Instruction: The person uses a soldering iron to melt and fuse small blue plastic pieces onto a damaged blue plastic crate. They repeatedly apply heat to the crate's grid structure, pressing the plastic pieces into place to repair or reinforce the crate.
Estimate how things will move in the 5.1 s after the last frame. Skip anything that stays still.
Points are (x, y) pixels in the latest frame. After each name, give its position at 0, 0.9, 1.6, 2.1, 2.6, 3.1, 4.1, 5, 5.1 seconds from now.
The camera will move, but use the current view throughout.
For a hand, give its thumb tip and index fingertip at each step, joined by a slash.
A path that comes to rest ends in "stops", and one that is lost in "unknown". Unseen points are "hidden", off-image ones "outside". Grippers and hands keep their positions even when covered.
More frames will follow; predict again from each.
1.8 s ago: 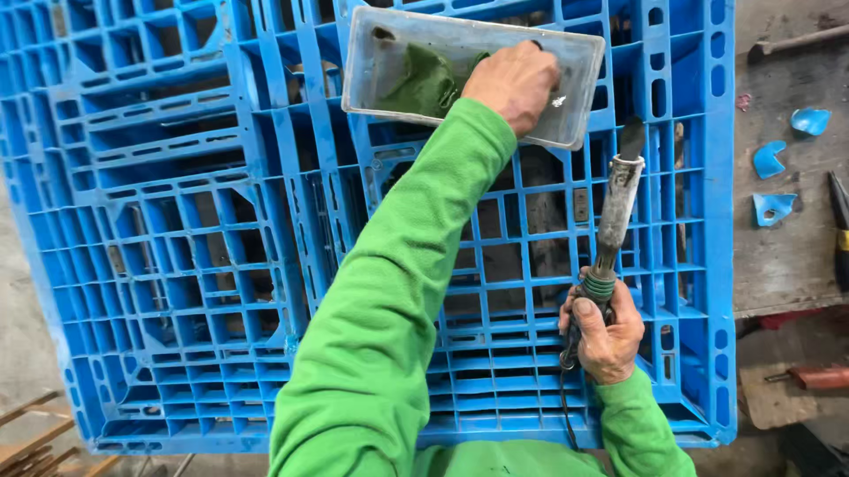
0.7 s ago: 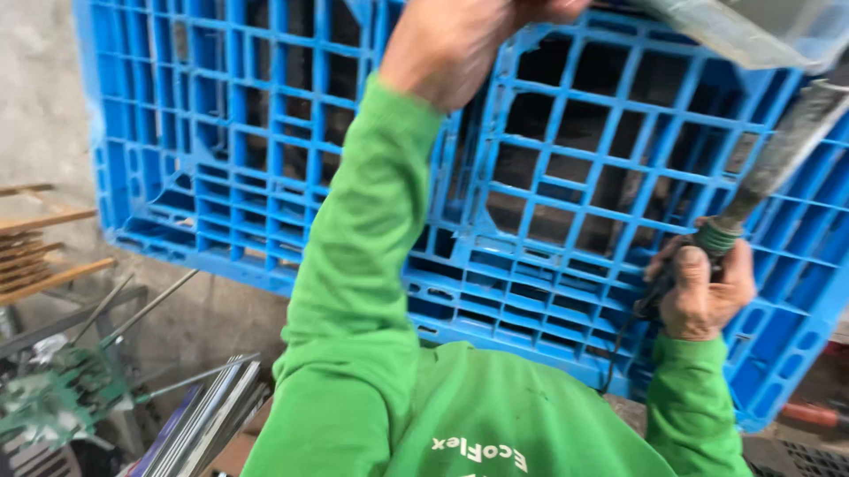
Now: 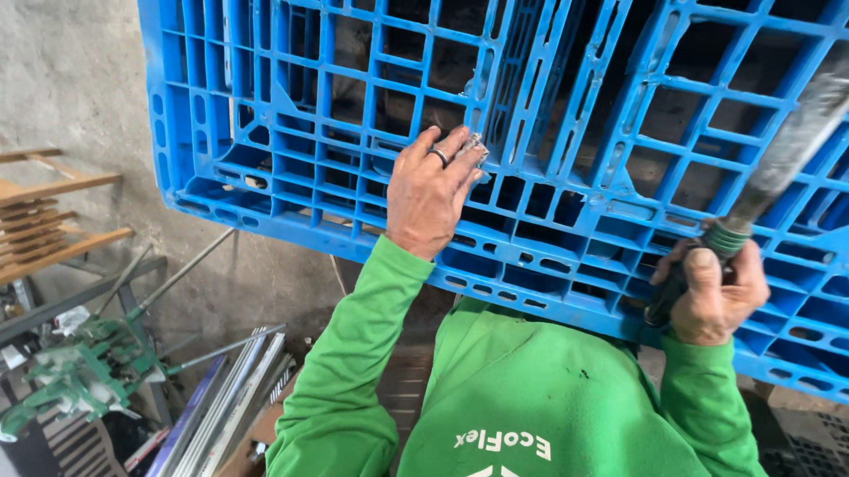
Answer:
soldering iron with green handle: (740, 216) (670, 222) (678, 217) (688, 211) (691, 203) (684, 201) (685, 194) (666, 192) (649, 214)
small gray rag: (472, 147) (492, 174) (491, 178) (507, 168) (480, 146) (485, 142) (496, 134) (471, 129) (457, 125)
left hand: (477, 171)/(481, 141) (476, 189)/(485, 163) (485, 198)/(498, 172) (483, 186)/(505, 160) (468, 166)/(480, 138) (491, 165)/(501, 157) (478, 163)/(500, 135) (467, 144)/(473, 118) (448, 143)/(454, 121)
right hand: (705, 251)/(707, 235) (634, 262)/(642, 243) (642, 260)/(651, 238) (646, 254)/(655, 232) (649, 244)/(658, 225) (650, 240)/(657, 224) (655, 232)/(655, 219) (647, 241)/(651, 217) (639, 266)/(643, 232)

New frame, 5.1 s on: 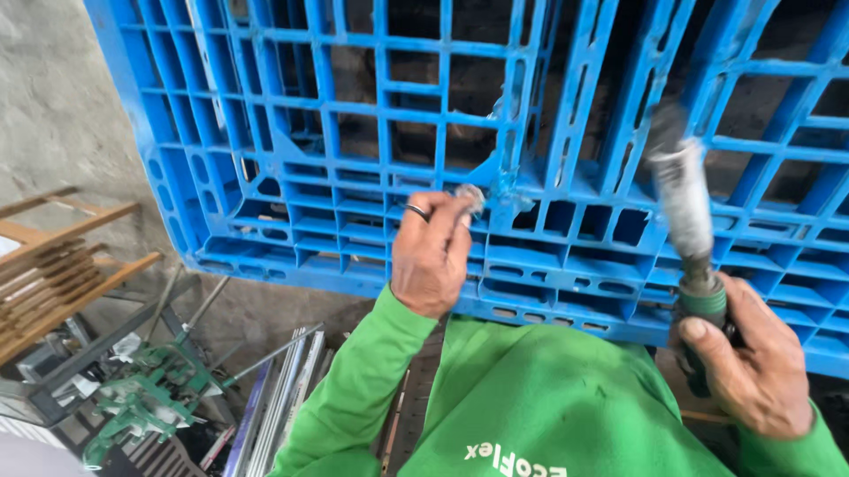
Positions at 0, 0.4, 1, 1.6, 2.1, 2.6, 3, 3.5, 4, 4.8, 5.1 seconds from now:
soldering iron with green handle: (695, 262) (584, 301) (581, 276) (588, 275) (637, 258) (636, 226) (637, 163) (635, 130) (633, 131) (620, 131) (613, 126)
small gray rag: (470, 200) (424, 170) (423, 170) (421, 166) (420, 166) (425, 168) (429, 174) (424, 168) (443, 111) (444, 112) (424, 99)
left hand: (462, 219)/(466, 197) (428, 188)/(422, 168) (427, 189)/(421, 170) (427, 187)/(420, 167) (427, 188)/(420, 169) (430, 189)/(420, 170) (435, 189)/(424, 168) (431, 188)/(422, 168) (449, 131)/(447, 103) (449, 130)/(444, 103) (428, 115)/(424, 91)
right hand: (687, 324)/(689, 281) (614, 369)/(621, 310) (602, 345)/(613, 280) (617, 336)/(621, 271) (673, 315)/(665, 249) (678, 277)/(665, 212) (685, 211)/(668, 147) (675, 181)/(669, 122) (678, 187)/(677, 123) (655, 174)/(658, 109) (657, 176)/(658, 115)

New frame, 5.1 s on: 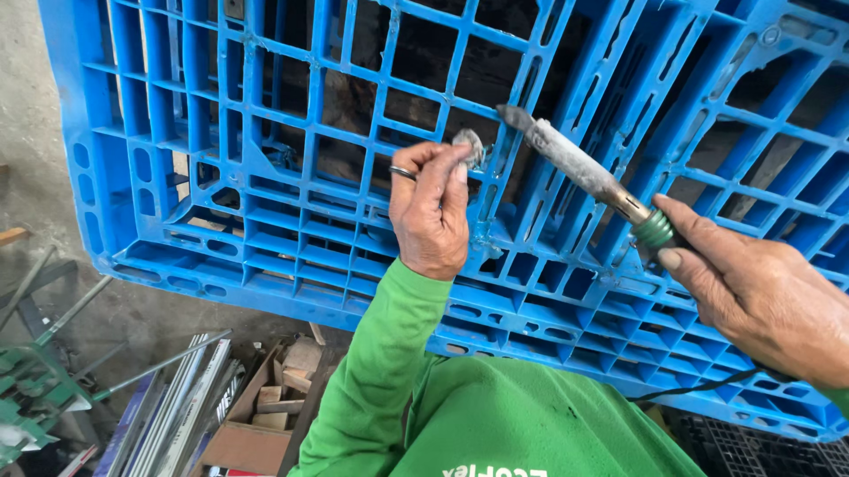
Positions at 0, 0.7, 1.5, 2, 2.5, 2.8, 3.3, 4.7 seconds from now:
soldering iron with green handle: (626, 204) (652, 204) (646, 199) (614, 262) (566, 270) (578, 248) (570, 241) (619, 340)
small gray rag: (468, 147) (514, 95) (509, 91) (503, 143) (537, 56) (525, 62) (528, 65) (515, 237)
left hand: (467, 163)/(471, 140) (515, 102)/(508, 88) (505, 111)/(509, 91) (504, 146)/(504, 131) (534, 71)/(533, 59) (525, 80)/(521, 69) (531, 78)/(528, 68) (523, 236)/(527, 212)
right hand: (664, 262)/(665, 202) (682, 263)/(687, 199) (673, 261)/(684, 200) (639, 331)/(619, 279) (613, 327)/(560, 291) (623, 298)/(575, 303) (605, 295)/(568, 298) (624, 396)/(612, 342)

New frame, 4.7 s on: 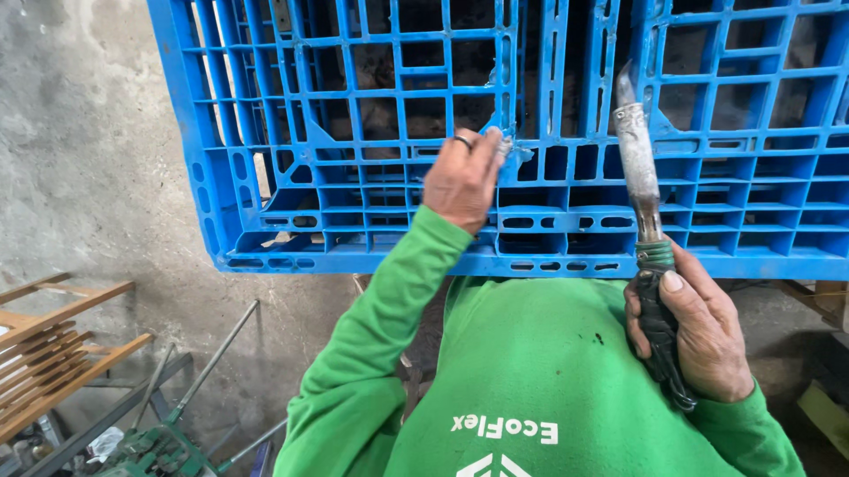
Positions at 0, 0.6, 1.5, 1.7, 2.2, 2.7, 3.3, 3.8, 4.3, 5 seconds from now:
soldering iron with green handle: (649, 225) (608, 219) (625, 205) (668, 204) (757, 215) (802, 176) (801, 151) (799, 62) outside outside
small gray rag: (501, 146) (525, 191) (518, 186) (572, 201) (601, 221) (643, 246) (636, 182) outside hidden hidden
left hand: (508, 141)/(504, 117) (523, 203)/(522, 184) (525, 205)/(527, 180) (564, 218)/(572, 183) (597, 206)/(613, 193) (653, 250)/(654, 248) (666, 194)/(649, 157) outside outside (739, 137)/(743, 85)
right hand: (673, 277)/(647, 237) (640, 267)/(634, 224) (661, 255)/(649, 213) (675, 271)/(663, 232) (743, 282)/(735, 239) (774, 236)/(786, 200) (771, 209)/(780, 179) (754, 130)/(774, 90) (791, 117)/(810, 98) outside

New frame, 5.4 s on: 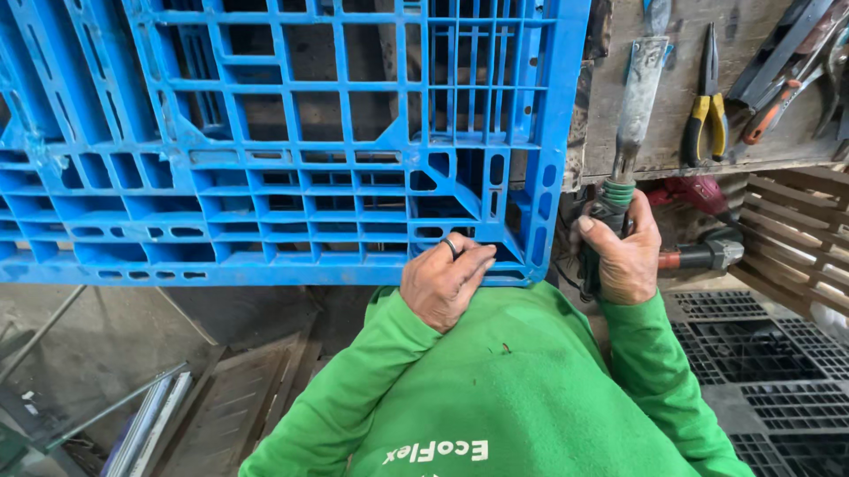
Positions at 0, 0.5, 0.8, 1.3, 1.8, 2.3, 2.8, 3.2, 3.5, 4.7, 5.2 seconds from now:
soldering iron with green handle: (624, 166) (601, 162) (588, 160) (609, 182) (617, 164) (625, 145) (555, 206) (528, 245) (562, 206) (620, 101) (735, 123)
large blue plastic crate: (285, 133) (285, 133) (308, 180) (338, 145) (265, 131) (247, 48) (184, 13) (272, 57) (271, 56) outside outside
left hand: (491, 267)/(492, 248) (404, 273)/(408, 280) (412, 251)/(421, 240) (339, 237)/(364, 216) (349, 218)/(390, 222) (358, 214)/(387, 218) (301, 241)/(331, 223) (218, 234)/(256, 217) (147, 196)/(173, 185) outside outside
right hand: (583, 221)/(602, 198) (565, 217)/(579, 187) (557, 209)/(572, 181) (586, 202)/(593, 186) (556, 173)/(562, 172) (595, 195)/(616, 178) (534, 257)/(550, 226) (523, 290)/(534, 254) (547, 248)/(560, 217) (579, 160)/(592, 141) (664, 157)/(678, 141)

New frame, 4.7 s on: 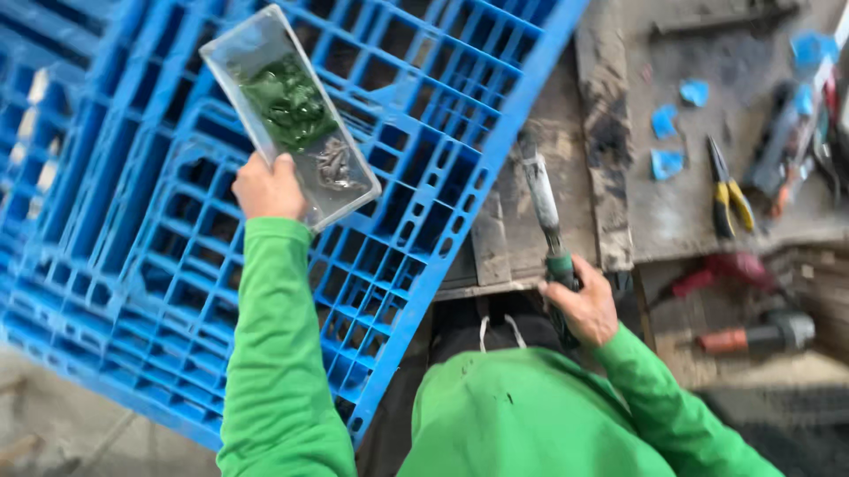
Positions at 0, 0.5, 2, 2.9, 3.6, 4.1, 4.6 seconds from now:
soldering iron with green handle: (553, 242) (643, 234) (647, 259) (523, 227) (558, 252) (560, 271) (586, 278)
large blue plastic crate: (232, 199) (232, 199) (232, 199) (334, 388) (378, 297) (412, 271) (406, 265)
clear plastic container: (292, 117) (583, 33) hidden hidden hidden hidden hidden
left hand: (289, 152)/(283, 150) (557, 53)/(552, 42) (529, 375)/(480, 362) (439, 417)/(406, 393) (418, 381)/(383, 364) (401, 405)/(375, 383) (403, 407)/(380, 379)
right hand: (544, 291)/(549, 275) (604, 271)/(611, 257) (632, 305)/(632, 281) (513, 240)/(511, 213) (539, 287)/(544, 266) (546, 318)/(543, 289) (563, 338)/(559, 320)

